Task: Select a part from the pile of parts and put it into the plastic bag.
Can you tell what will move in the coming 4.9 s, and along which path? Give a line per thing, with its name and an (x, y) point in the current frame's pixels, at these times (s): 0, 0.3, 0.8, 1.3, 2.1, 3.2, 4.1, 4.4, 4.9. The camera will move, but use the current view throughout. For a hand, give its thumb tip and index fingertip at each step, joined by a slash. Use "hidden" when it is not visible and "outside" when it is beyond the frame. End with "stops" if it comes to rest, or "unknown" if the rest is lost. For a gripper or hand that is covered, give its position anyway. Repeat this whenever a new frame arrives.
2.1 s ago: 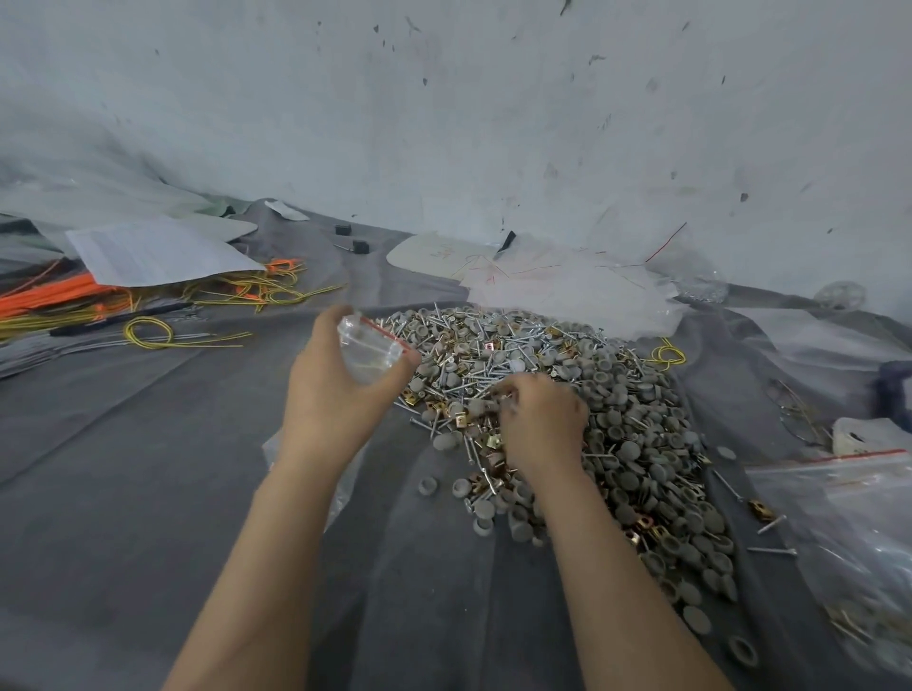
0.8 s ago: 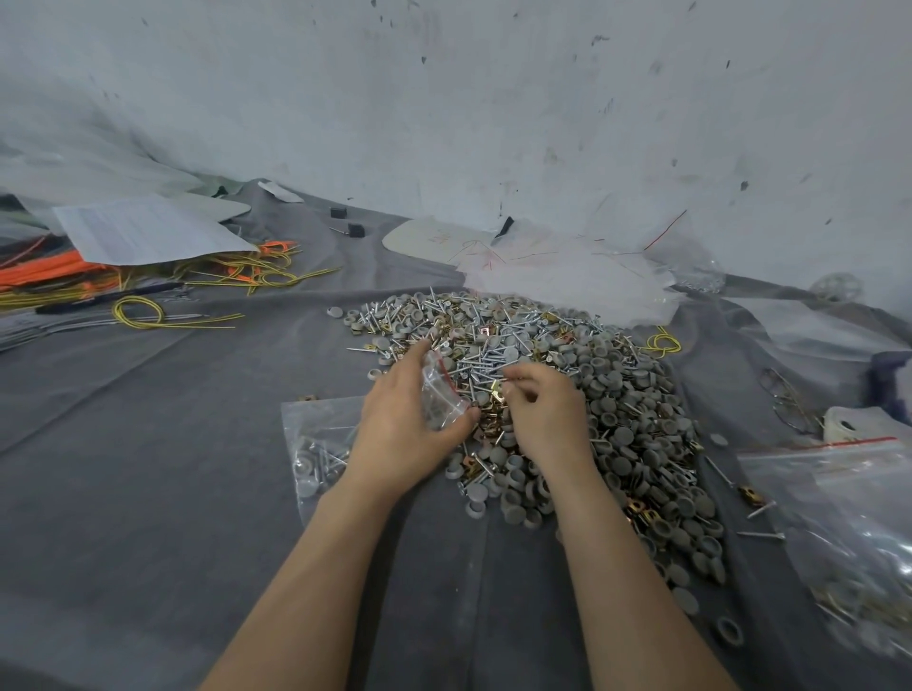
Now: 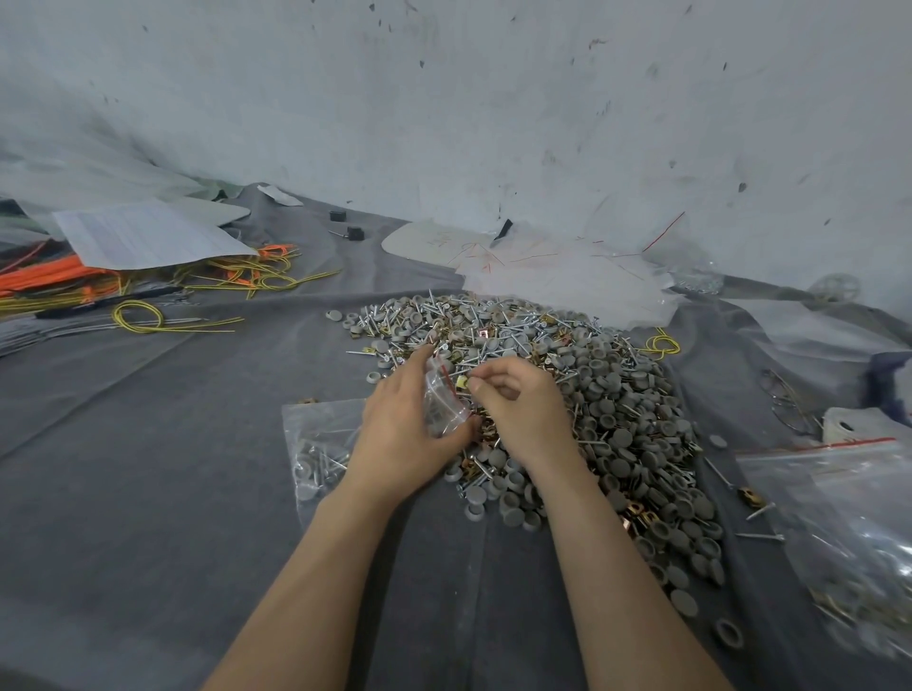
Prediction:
clear zip bag with a few screws and caps: (348, 432) (346, 430) (347, 430) (346, 431) (345, 431) (346, 430) (374, 444) stops
small square brass clip: hidden hidden hidden hidden hidden (480, 378) (522, 373) (537, 371) (525, 383)
left hand: (476, 417)/(430, 338) (478, 415)/(429, 336) (477, 415)/(428, 336) (477, 415)/(430, 336) (477, 414)/(428, 338) (477, 417)/(430, 338) (547, 418)/(543, 360) (537, 383)/(536, 335) (525, 389)/(527, 372)
right hand: (467, 381)/(464, 373) (499, 377)/(492, 369) (475, 409)/(480, 400) (488, 369)/(483, 374) (489, 411)/(494, 403) (490, 367)/(484, 372) (544, 363)/(538, 348) (548, 365)/(533, 356) (534, 378)/(522, 372)

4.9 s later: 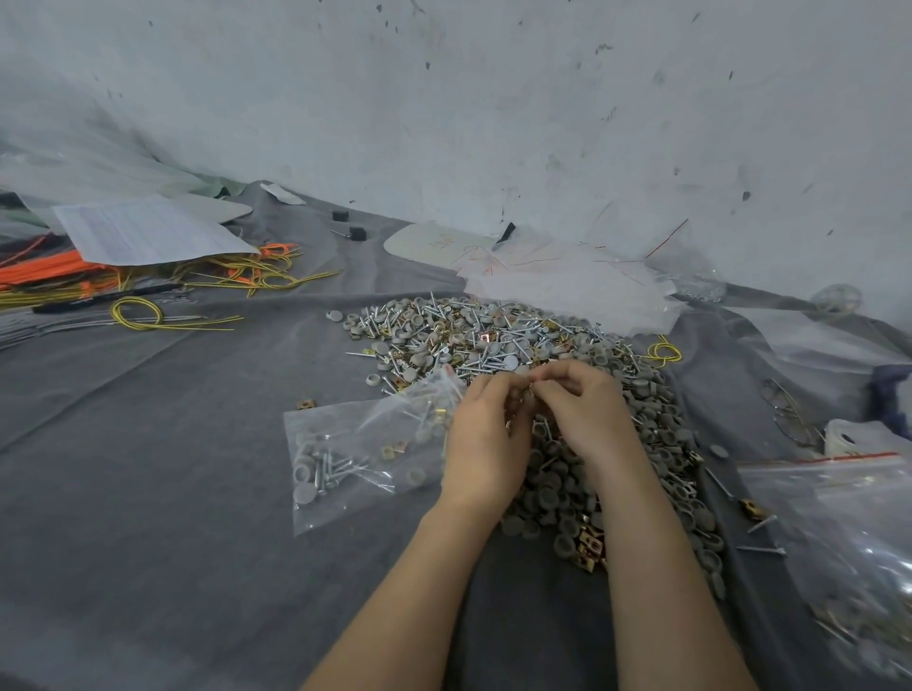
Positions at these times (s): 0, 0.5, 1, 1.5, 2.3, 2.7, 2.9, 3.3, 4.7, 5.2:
left hand: (526, 395)/(528, 378) (546, 408)/(537, 399) (518, 392)/(523, 381) (518, 388)/(517, 403) (523, 383)/(528, 393) (519, 385)/(532, 396) (516, 380)/(530, 398) (521, 382)/(525, 410) (535, 393)/(530, 414) (532, 390)/(522, 419)
right hand: (535, 384)/(523, 378) (539, 386)/(537, 383) (527, 388)/(522, 374) (529, 378)/(519, 369) (524, 375)/(517, 370) (532, 374)/(521, 368) (533, 373)/(522, 370) (525, 377)/(518, 374) (535, 373)/(519, 390) (534, 363)/(522, 376)

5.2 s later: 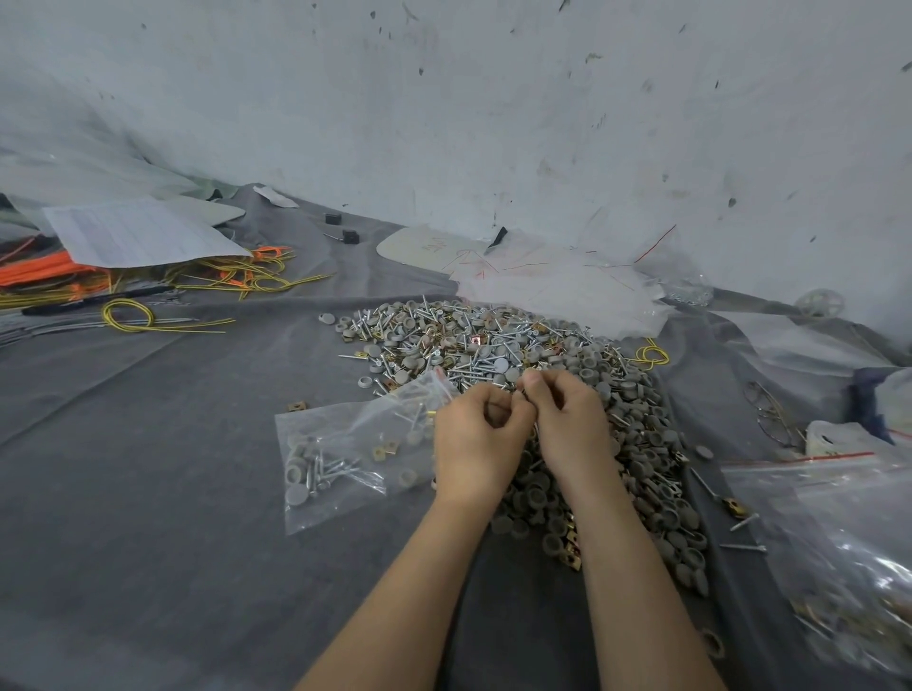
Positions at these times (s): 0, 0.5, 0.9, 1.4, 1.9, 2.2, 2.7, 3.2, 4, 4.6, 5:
small square brass clip: (520, 388) (522, 383) (521, 386) (530, 382) (539, 386) (533, 393) (529, 387) (516, 388) (524, 386) (513, 395) (517, 398)
left hand: (521, 392)/(511, 420) (524, 384)/(523, 408) (526, 385)/(519, 410) (528, 388)/(523, 406) (535, 393)/(541, 402) (530, 399)/(537, 398) (523, 388)/(532, 390) (506, 383)/(511, 394) (522, 388)/(526, 396) (501, 376)/(500, 413) (506, 379)/(509, 422)
right hand: (523, 365)/(511, 378) (521, 372)/(511, 380) (526, 372)/(520, 380) (532, 373)/(521, 381) (544, 373)/(528, 385) (542, 376)/(521, 390) (532, 376)/(524, 381) (521, 384)/(515, 381) (524, 384)/(516, 383) (514, 379)/(507, 409) (516, 377)/(493, 402)

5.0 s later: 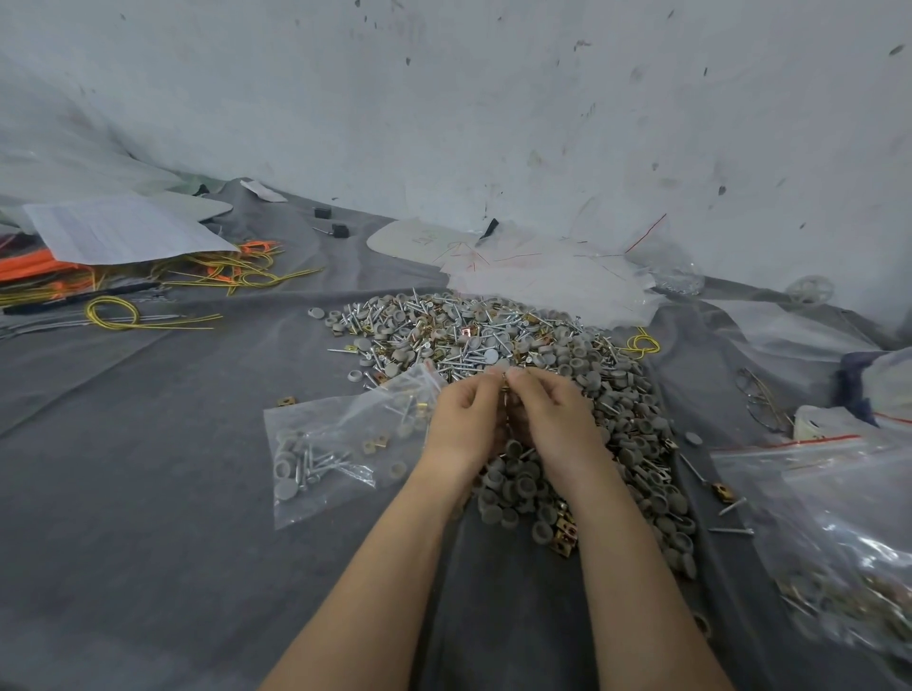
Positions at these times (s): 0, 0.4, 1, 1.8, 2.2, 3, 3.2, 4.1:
small square brass clip: (506, 388) (504, 389) (493, 375) (502, 378) (518, 373) (507, 385) (511, 381) (506, 388)
left hand: (495, 369)/(497, 412) (492, 375)/(505, 404) (482, 362)/(517, 392) (496, 367)/(493, 396) (512, 367)/(513, 396) (508, 388)/(500, 400) (504, 382)/(507, 390) (497, 385)/(508, 409)
right hand: (505, 368)/(482, 393) (509, 364)/(516, 407) (496, 362)/(487, 375) (512, 355)/(505, 368) (524, 353)/(510, 373) (514, 364)/(506, 380) (516, 362)/(506, 381) (511, 366)/(502, 394)

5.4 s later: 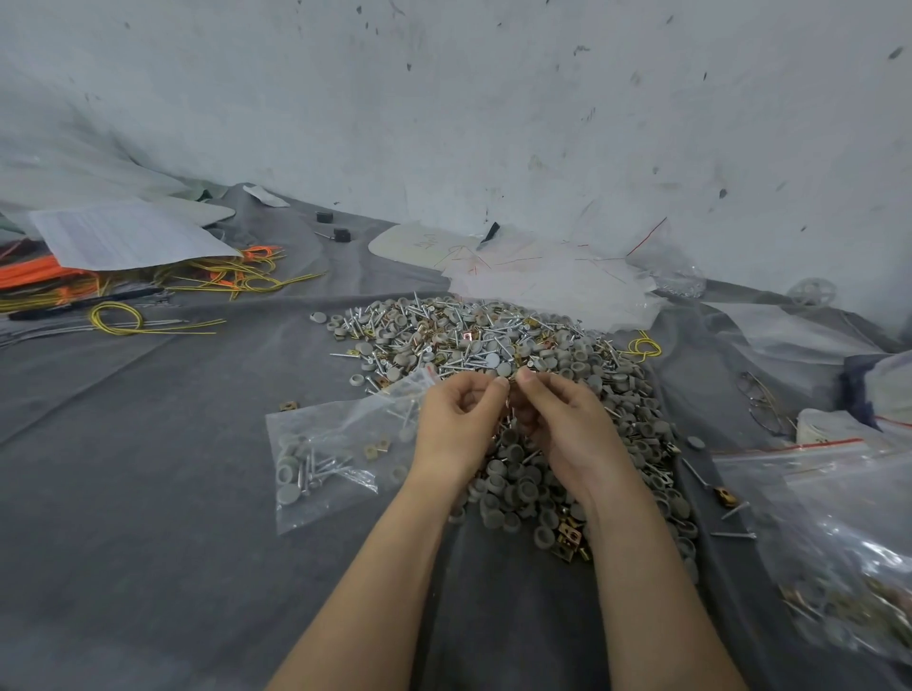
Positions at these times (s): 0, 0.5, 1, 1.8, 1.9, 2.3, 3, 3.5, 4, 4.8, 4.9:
left hand: (503, 377)/(511, 395) (503, 379)/(513, 399) (508, 375)/(513, 392) (513, 387)/(517, 407) (512, 389)/(516, 407) (510, 386)/(509, 409) (502, 377)/(502, 394) (492, 371)/(497, 379) (490, 374)/(497, 377) (507, 383)/(523, 387) (507, 384)/(521, 388)
right hand: (510, 370)/(501, 385) (515, 368)/(503, 391) (521, 365)/(510, 384) (519, 372)/(506, 383) (518, 368)/(507, 386) (525, 370)/(514, 377) (507, 373)/(508, 370) (494, 370)/(497, 366) (491, 376)/(499, 369) (537, 380)/(519, 372) (538, 388)/(524, 375)

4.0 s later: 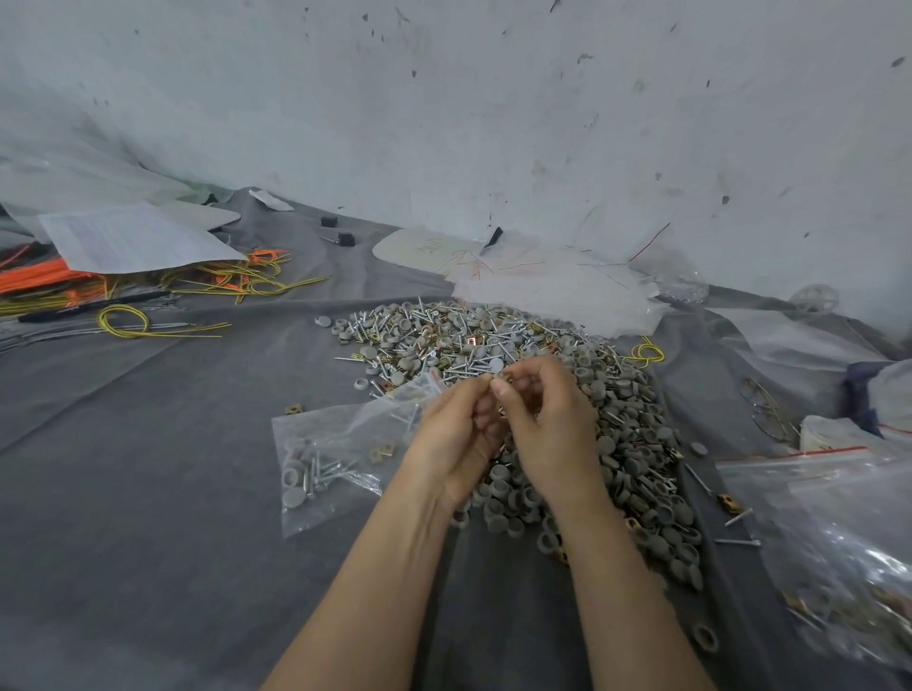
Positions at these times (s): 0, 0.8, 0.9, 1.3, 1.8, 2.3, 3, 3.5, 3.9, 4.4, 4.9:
clear zip bag with a few screws and caps: (361, 453) (361, 453) (361, 453) (361, 453) (355, 448) (349, 445) (352, 435) (354, 435) (354, 434) (342, 434) (340, 434)
small square brass clip: (504, 380) (521, 392) (526, 396) (521, 395) hidden hidden hidden hidden (454, 388) hidden hidden
left hand: (494, 379)/(502, 382) (512, 388)/(528, 392) (512, 389)/(526, 393) (511, 401)/(533, 402) (502, 401)/(468, 344) (492, 459)/(425, 349) (490, 419)/(431, 333) (490, 422)/(429, 335) (484, 425)/(436, 336) (461, 391)/(394, 327) (453, 381)/(383, 326)
right hand: (496, 381)/(504, 374) (541, 386)/(523, 378) (542, 393)/(528, 380) (522, 381)/(510, 385) (559, 371)/(554, 370) (529, 381)/(528, 364) (554, 379)/(549, 374) (544, 392)/(541, 397) (469, 381)/(456, 375) (450, 455)/(465, 438) (461, 467)/(454, 444)

